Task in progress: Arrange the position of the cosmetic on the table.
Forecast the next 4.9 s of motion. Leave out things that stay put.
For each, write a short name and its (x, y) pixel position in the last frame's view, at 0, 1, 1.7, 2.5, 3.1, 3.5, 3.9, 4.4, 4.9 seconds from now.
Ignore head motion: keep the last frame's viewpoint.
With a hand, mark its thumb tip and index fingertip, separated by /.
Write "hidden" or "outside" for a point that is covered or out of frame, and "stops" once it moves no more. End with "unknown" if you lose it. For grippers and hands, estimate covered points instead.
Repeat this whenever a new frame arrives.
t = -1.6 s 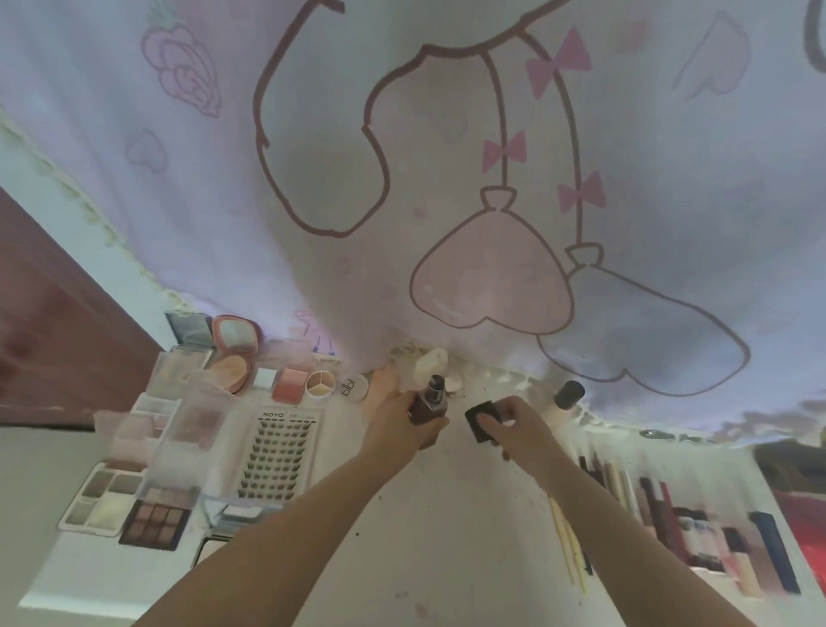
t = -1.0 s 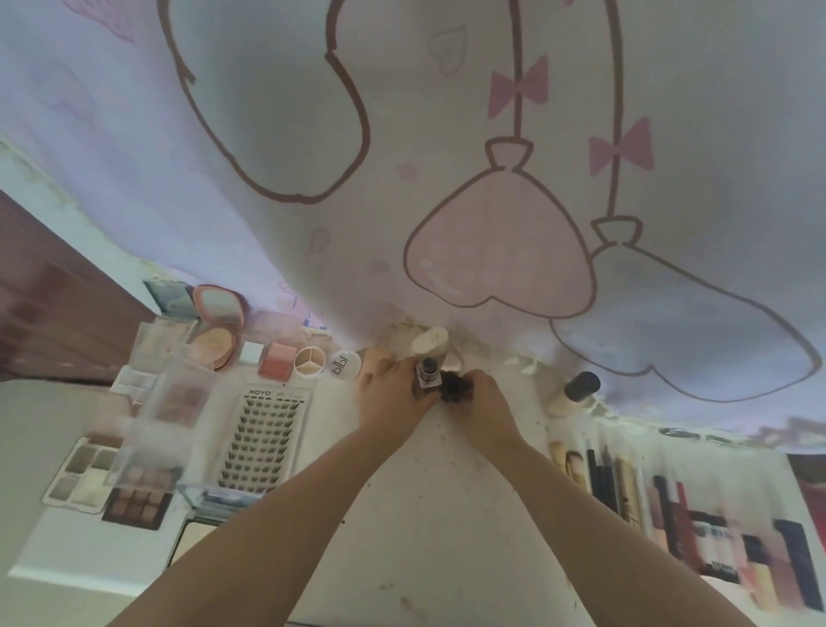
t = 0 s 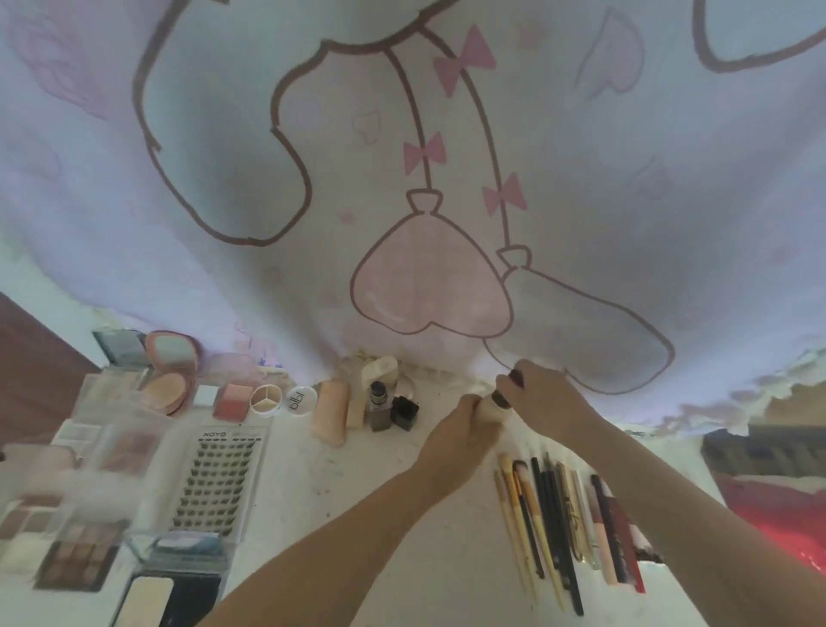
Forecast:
round beige foundation bottle: (489, 412) (349, 437) (365, 425) (375, 429) (366, 435) (371, 430) (363, 432) (360, 432) (407, 443)
black cap with foundation applicator: (507, 389) (398, 412) (416, 399) (435, 386) (447, 375) (441, 383) (454, 376) (477, 370) (484, 433)
left hand: (502, 421)/(491, 412) (386, 450)/(377, 437) (403, 438)/(389, 429) (412, 440)/(403, 431) (401, 450)/(404, 422) (403, 441)/(402, 418) (396, 444)/(394, 416) (392, 445)/(388, 420) (424, 456)/(423, 435)
right hand: (500, 376)/(514, 394) (380, 389)/(400, 426) (398, 373)/(414, 403) (418, 362)/(423, 375) (434, 342)/(436, 365) (422, 353)/(431, 373) (444, 344)/(445, 364) (464, 342)/(466, 361) (486, 441)/(470, 422)

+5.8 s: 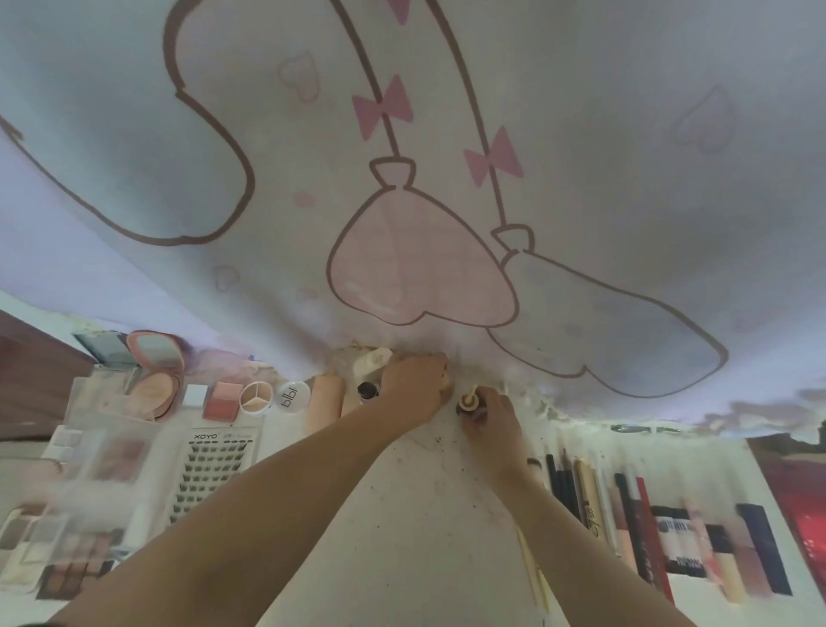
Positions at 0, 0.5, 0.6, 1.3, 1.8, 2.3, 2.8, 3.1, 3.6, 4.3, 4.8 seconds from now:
thin yellow makeup brush: (519, 544) (519, 544) (519, 544) (395, 516) (308, 497) (276, 555) (279, 534) stops
large yellow makeup brush: (529, 541) (529, 541) (529, 541) (520, 488) (361, 534) (294, 543) stops
thin black makeup brush: (543, 544) (543, 544) (543, 544) (543, 544) (543, 544) (543, 544) (543, 544) (543, 544) (405, 542) (292, 568) (302, 546)
yellow brush with dark angled bristles: (553, 543) (553, 543) (553, 543) (553, 543) (553, 543) (553, 543) (553, 543) (558, 545) (467, 501) (325, 561) (337, 562)
left hand: (445, 379)/(441, 363) (431, 372)/(439, 334) (428, 361)/(436, 325) (496, 479)/(496, 483) (313, 483)/(301, 478) (290, 474)/(281, 469) (508, 488)/(497, 489) (523, 481)/(517, 467) (413, 487)/(402, 477) (323, 486)/(312, 470) (556, 497)/(537, 485)
right hand: (465, 412)/(467, 391) (479, 413)/(492, 380) (512, 418)/(510, 397) (533, 500)/(535, 478) (369, 521)/(383, 532) (310, 508)/(328, 525) (545, 469)/(547, 480) (542, 464)/(551, 481) (464, 477)/(480, 490) (347, 476)/(367, 492) (562, 449)/(564, 454)

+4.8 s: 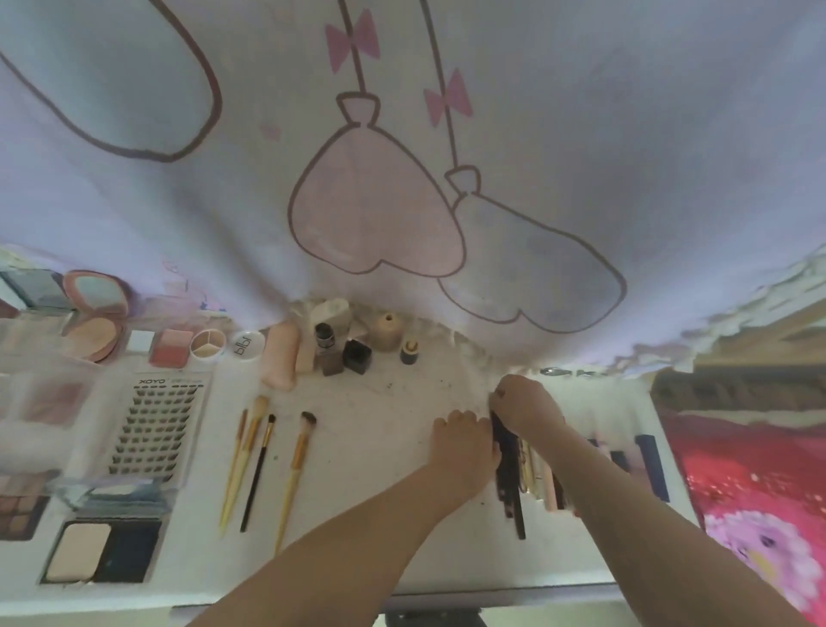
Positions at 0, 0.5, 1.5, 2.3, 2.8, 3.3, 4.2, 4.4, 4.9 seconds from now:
black eyeliner pencil: (497, 446) (475, 424) (280, 522) (304, 452) (296, 466) (288, 482) stops
short black pencil cap: hidden hidden (467, 414) (322, 496) (313, 483) (304, 470) stops
slim black makeup pencil: hidden hidden (504, 457) (504, 457) (504, 457) (504, 457) (439, 449) (371, 494) (332, 439)
slim black pencil cap: hidden hidden hidden hidden hidden hidden hidden (462, 411) (355, 461)
left hand: (492, 432)/(477, 425) (465, 429)/(453, 423) (284, 504)/(288, 534) (314, 450)/(304, 412) (341, 435)/(325, 436) (498, 451)/(481, 440) (438, 439)/(434, 470) (376, 471)/(378, 499) (331, 445)/(327, 435)
right hand: (500, 393)/(501, 399) (467, 390)/(482, 400) (470, 380)/(460, 396) (324, 455)/(337, 467) (386, 411)/(398, 434) (507, 409)/(505, 418) (455, 372)/(458, 390) (460, 383)/(461, 396) (356, 446)/(367, 451)

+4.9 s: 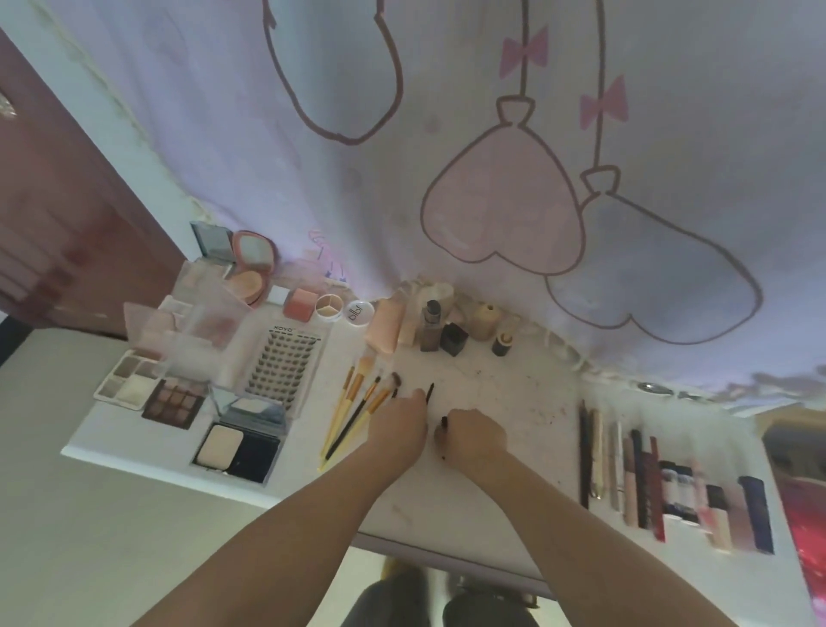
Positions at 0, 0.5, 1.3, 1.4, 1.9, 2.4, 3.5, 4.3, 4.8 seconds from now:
slim black makeup pencil: (426, 403) (418, 386) (438, 414) stops
slim black pencil cap: (444, 428) (437, 426) (426, 424) stops
long black eyebrow pencil: (585, 455) (585, 455) (583, 469) (579, 464) (509, 503) (441, 432) (454, 457) stops
gold mascara tube: (598, 455) (598, 455) (598, 455) (598, 455) (598, 455) (598, 455) (578, 461) (586, 418) (569, 415)
left hand: (419, 412)/(416, 403) (445, 400)/(439, 394) (564, 437)/(550, 438) (559, 428)/(546, 435) (502, 452)/(490, 473) (445, 401)/(430, 408) (564, 453)/(547, 447) (548, 397)/(536, 422) (551, 395)/(531, 410)
right hand: (441, 419)/(448, 427) (481, 388)/(485, 407) (558, 389)/(569, 401) (547, 377)/(557, 396) (553, 349)/(559, 365) (471, 411)/(480, 417) (551, 417)/(560, 434) (559, 379)/(551, 396) (563, 367)/(567, 405)

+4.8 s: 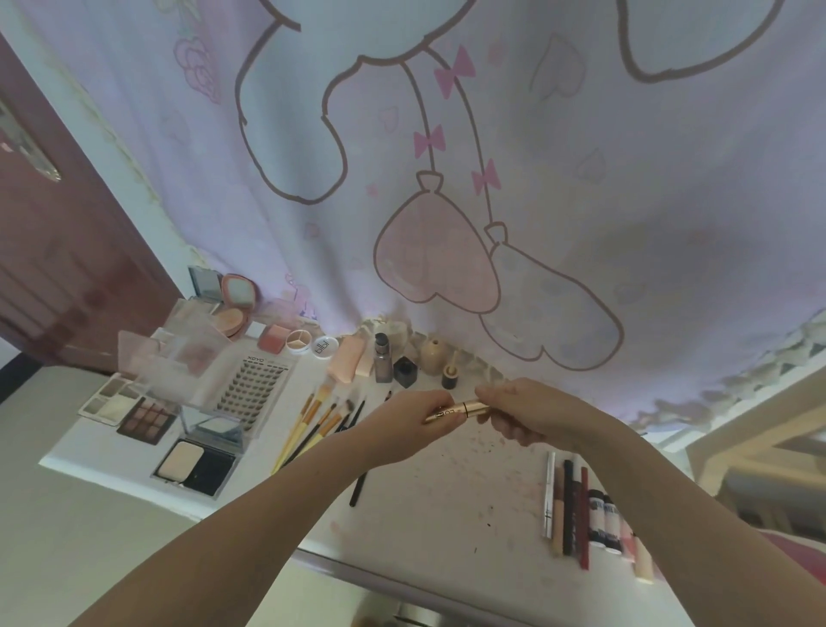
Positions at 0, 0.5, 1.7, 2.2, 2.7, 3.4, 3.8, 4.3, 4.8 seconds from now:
gold mascara tube: (447, 412) (445, 408) (453, 411) (452, 410) (452, 409) (424, 411) (358, 421) (393, 442) (383, 452)
gold-handled mascara wand: hidden hidden hidden hidden hidden (484, 398) (501, 408) (405, 458) (396, 459)
left hand: (462, 411)/(447, 424) (463, 406)/(449, 421) (468, 413)/(453, 426) (468, 411)/(450, 422) (467, 411)/(450, 420) (440, 410)/(428, 423) (362, 424)/(355, 439) (395, 429)/(376, 429) (413, 412)/(399, 406)
right hand: (473, 386)/(478, 420) (475, 388)/(473, 414) (481, 388)/(482, 411) (480, 395)/(480, 412) (479, 381)/(481, 411) (487, 388)/(486, 401) (510, 414)/(505, 412) (404, 462)/(414, 466) (448, 430)/(454, 448)

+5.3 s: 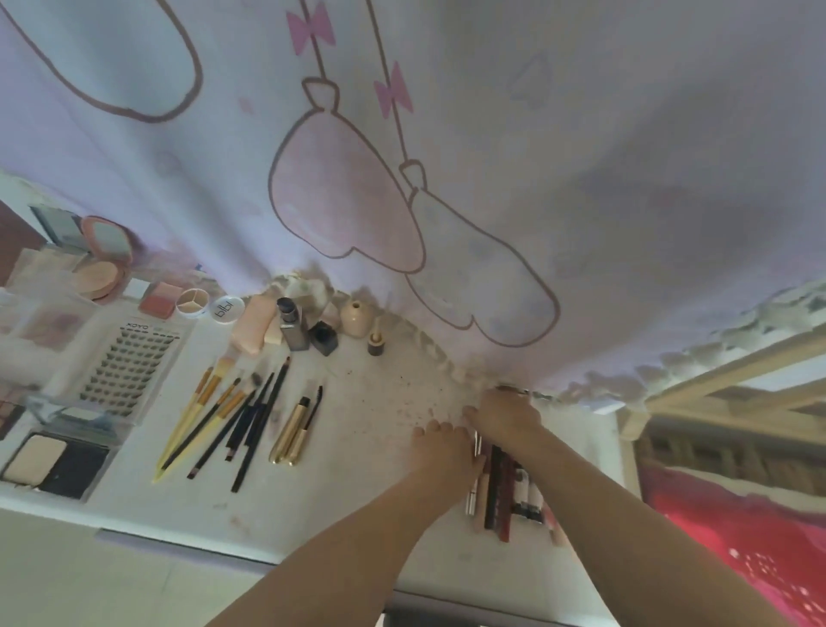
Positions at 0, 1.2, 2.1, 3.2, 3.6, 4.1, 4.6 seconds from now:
silver mascara tube: (475, 473) (331, 404) (349, 394) (282, 405) (326, 439) (315, 429) (309, 434)
silver-handled mascara wand: hidden hidden hidden (435, 376) (368, 424) (328, 428) (321, 426)
left hand: (476, 447)/(454, 435) (348, 395)/(330, 408) (357, 392)/(345, 396) (294, 396)/(295, 405) (338, 411)/(324, 420) (322, 400)/(309, 400) (465, 458)/(454, 449)
right hand: (469, 403)/(483, 410) (362, 370)/(365, 401) (377, 377)/(377, 385) (453, 392)/(446, 386) (373, 441)/(375, 447) (321, 439)/(332, 452) (495, 427)/(494, 432)

